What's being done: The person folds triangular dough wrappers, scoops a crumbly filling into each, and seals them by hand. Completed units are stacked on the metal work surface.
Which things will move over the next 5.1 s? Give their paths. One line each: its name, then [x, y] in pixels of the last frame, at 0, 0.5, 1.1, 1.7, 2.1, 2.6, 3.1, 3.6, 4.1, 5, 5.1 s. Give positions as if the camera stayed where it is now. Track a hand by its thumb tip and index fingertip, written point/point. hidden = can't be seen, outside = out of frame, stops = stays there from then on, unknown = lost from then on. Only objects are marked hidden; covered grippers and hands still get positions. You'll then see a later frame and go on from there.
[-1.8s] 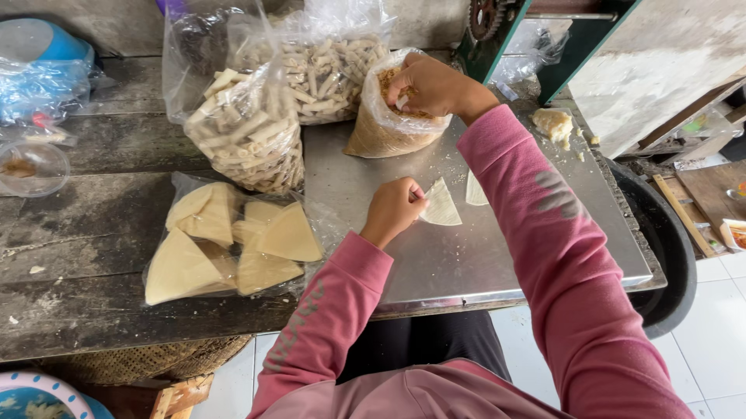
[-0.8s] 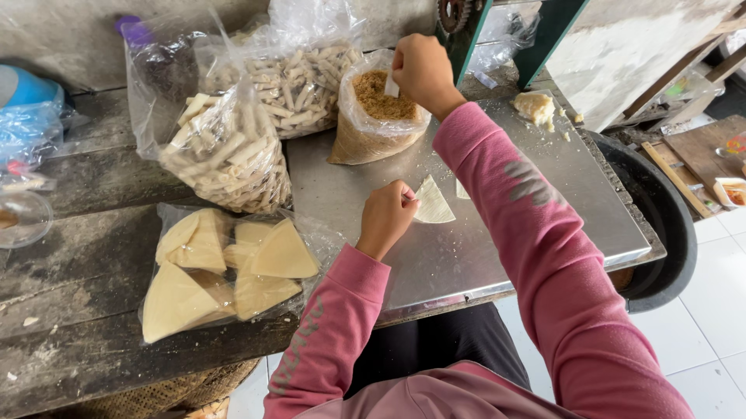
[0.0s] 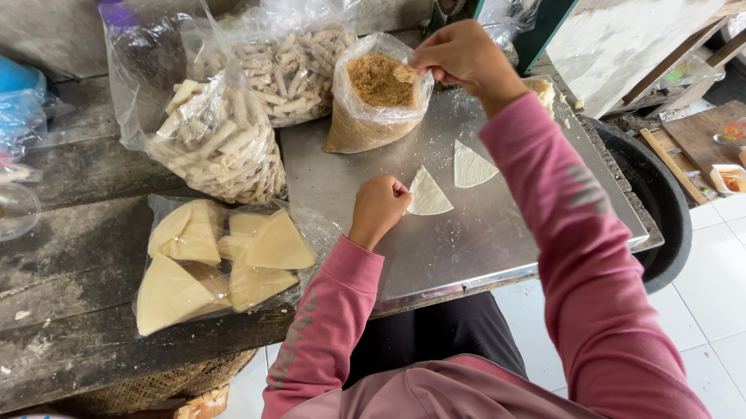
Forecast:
small white plastic scoop: [406, 73] [427, 187] [426, 196] [435, 193] [419, 191] [376, 89] stops
left hand: [409, 193]/[405, 198] [408, 198]/[406, 199] [406, 198]/[405, 199] [408, 199]/[405, 200] [408, 197]/[405, 198] [411, 197]/[408, 192] [421, 201]/[412, 188] [423, 201]/[415, 189] [420, 206]/[416, 199] [419, 195]/[412, 189] [420, 198]/[414, 190]
right hand: [414, 61]/[418, 61] [432, 176]/[434, 176] [433, 189]/[434, 186] [441, 190]/[443, 185] [428, 187]/[427, 182] [413, 53]/[418, 56] [450, 208]/[458, 200] [448, 203]/[454, 201] [433, 210]/[430, 201] [426, 199]/[430, 196] [426, 202]/[430, 195]

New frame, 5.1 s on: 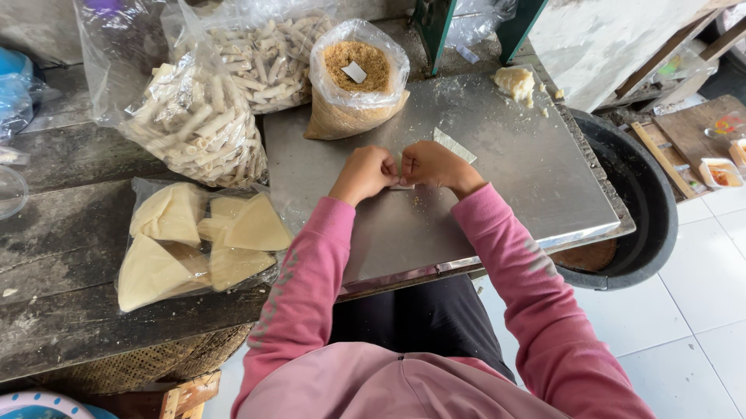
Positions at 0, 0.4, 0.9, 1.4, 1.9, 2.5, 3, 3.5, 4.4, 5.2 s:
triangular dough wrapper: [402, 183] [398, 171] [399, 175] [398, 172] [398, 166] [397, 170] [394, 155] [396, 142] hidden hidden
triangular dough wrapper: [452, 145] [452, 145] [452, 145] [452, 145] [452, 145] [452, 145] [452, 145] [452, 145] [452, 145] [424, 165]
left hand: [398, 179]/[392, 171] [395, 177]/[390, 178] [400, 178]/[392, 176] [397, 176]/[393, 172] [394, 166]/[391, 167] [394, 172]/[391, 168] [378, 161]/[379, 145] [389, 143]/[386, 138] [428, 161]/[431, 157] [410, 182]/[409, 175]
right hand: [404, 184]/[409, 177] [402, 178]/[407, 176] [402, 185]/[406, 175] [402, 177]/[408, 171] [408, 166]/[405, 163] [414, 172]/[401, 166] [421, 162]/[394, 135] [409, 248]/[402, 203] [526, 178]/[532, 172] [395, 64]/[398, 57]

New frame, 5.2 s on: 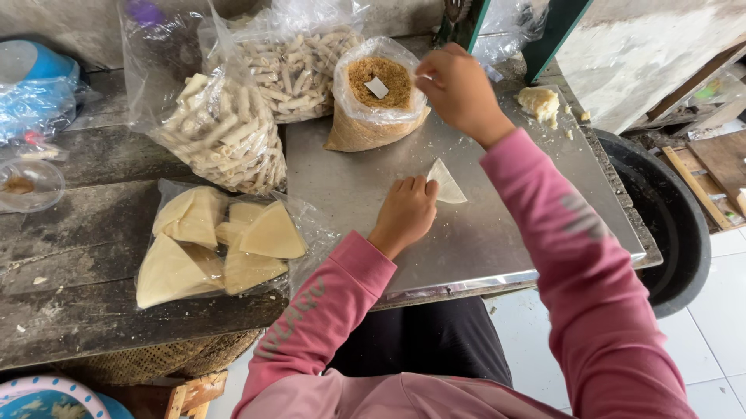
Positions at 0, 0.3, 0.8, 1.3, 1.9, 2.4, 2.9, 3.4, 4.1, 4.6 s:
small white plastic scoop: [377, 87] [372, 82] [368, 61] [360, 68] [362, 73] [422, 90] [443, 192] [430, 194] [429, 87] [405, 103]
left hand: [429, 202]/[428, 194] [428, 196]/[425, 192] [426, 190]/[426, 184] [423, 189]/[424, 181] [425, 188]/[422, 182] [421, 196]/[416, 186] stops
right hand: [420, 87]/[423, 80] [375, 97]/[392, 70] [386, 53]/[383, 55] [376, 55]/[368, 56] [368, 68]/[367, 63] [435, 89]/[433, 84] [453, 185]/[449, 183] [441, 190]/[431, 187] [442, 83]/[440, 74] [465, 215]/[435, 209]

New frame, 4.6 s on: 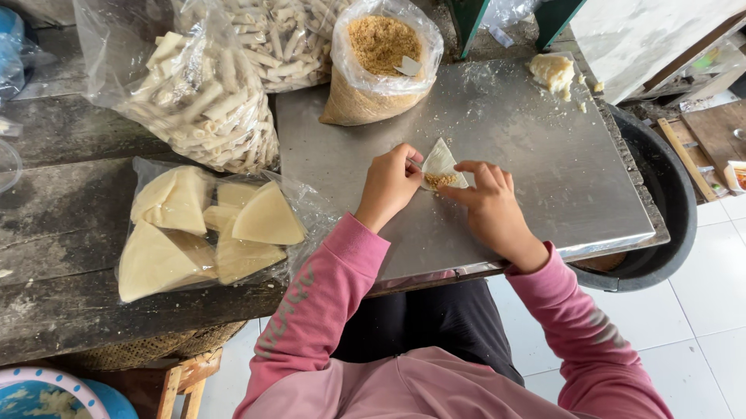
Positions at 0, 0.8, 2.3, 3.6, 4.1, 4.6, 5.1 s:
left hand: [419, 172]/[417, 161] [418, 169]/[419, 161] [429, 186]/[431, 174] [429, 171]/[428, 171] [436, 173]/[423, 170] [437, 172]/[429, 170] [434, 167]/[429, 165]
right hand: [470, 195]/[439, 188] [455, 175]/[451, 169] [450, 187]/[440, 176] [435, 177]/[443, 170] [443, 171]/[447, 170] [443, 173]/[447, 168] [444, 170]/[446, 164]

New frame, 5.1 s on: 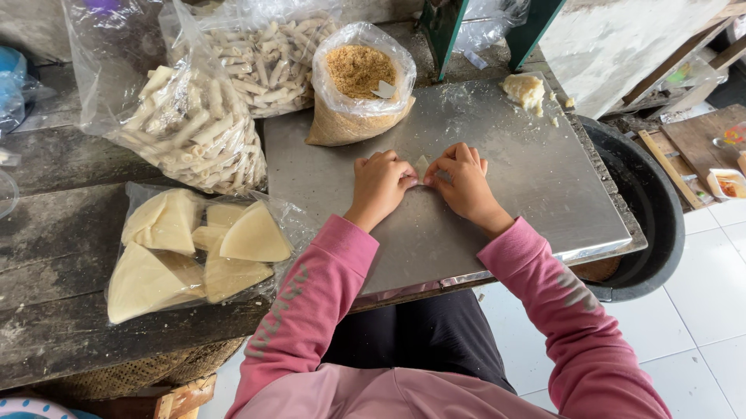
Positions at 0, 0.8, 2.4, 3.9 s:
stack of triangular dough wrappers: [256, 235] [256, 235] [256, 235] [429, 195]
left hand: [417, 181]/[412, 178] [420, 183]/[408, 179] [138, 64]/[116, 73] [390, 123]/[386, 132]
right hand: [426, 182]/[428, 177] [431, 179]/[428, 174] [437, 148]/[426, 116] [428, 204]/[418, 196]

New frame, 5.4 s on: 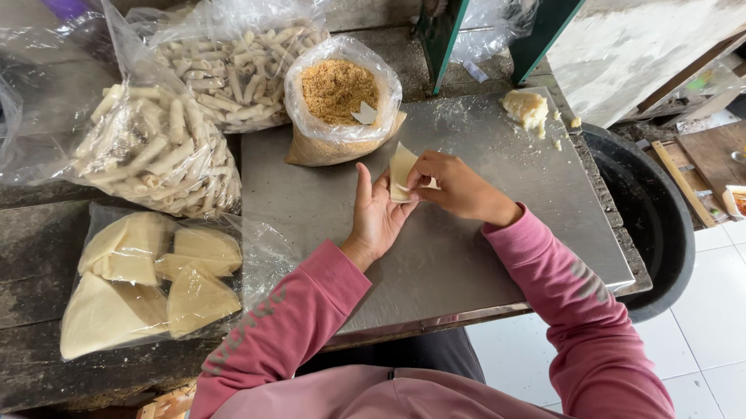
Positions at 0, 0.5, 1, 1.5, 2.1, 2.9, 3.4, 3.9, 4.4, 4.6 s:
triangular dough wrapper: hidden [482, 111] [459, 128] [457, 142] stops
triangular dough wrapper: hidden hidden hidden hidden hidden hidden [407, 186] [488, 106] [462, 129] [461, 129]
left hand: [355, 164]/[409, 160] [409, 195]/[405, 171] [407, 192]/[403, 170] [400, 189]/[406, 165] [411, 192]/[412, 166] [409, 196]/[411, 164] [405, 191]/[407, 165] stops
right hand: [411, 197]/[413, 186] [493, 107]/[484, 97] [475, 145]/[452, 139] [456, 157]/[432, 137] [414, 192]/[412, 188] [413, 196]/[409, 188] [416, 184]/[413, 179] [498, 109]/[487, 106] [473, 142]/[462, 139] [465, 146]/[457, 135]

